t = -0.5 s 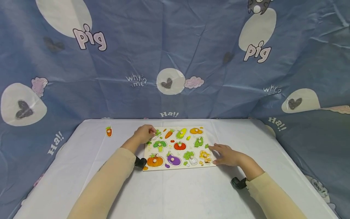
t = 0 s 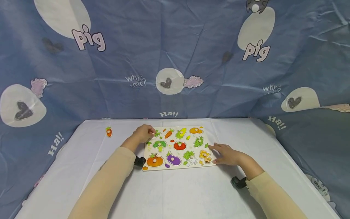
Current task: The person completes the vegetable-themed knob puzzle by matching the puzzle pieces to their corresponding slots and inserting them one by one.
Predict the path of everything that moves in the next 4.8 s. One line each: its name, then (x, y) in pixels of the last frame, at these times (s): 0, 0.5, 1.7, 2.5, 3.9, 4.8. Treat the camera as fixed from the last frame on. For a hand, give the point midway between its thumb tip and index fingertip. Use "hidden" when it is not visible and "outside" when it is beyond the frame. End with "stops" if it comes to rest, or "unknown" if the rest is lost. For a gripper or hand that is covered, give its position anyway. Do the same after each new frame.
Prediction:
orange carrot puzzle piece: (109, 132) (109, 132) (109, 132) (109, 132) (123, 127) (149, 124)
left hand: (151, 134) (148, 133) (108, 128) (107, 131) (120, 126) (146, 124)

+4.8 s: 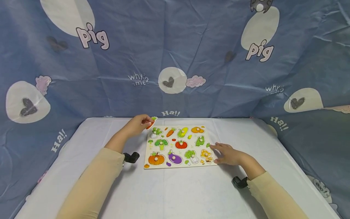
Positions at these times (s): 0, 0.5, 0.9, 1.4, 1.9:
orange carrot puzzle piece: (151, 123) (165, 126) (169, 133) stops
left hand: (148, 123) (162, 125) (166, 131) stops

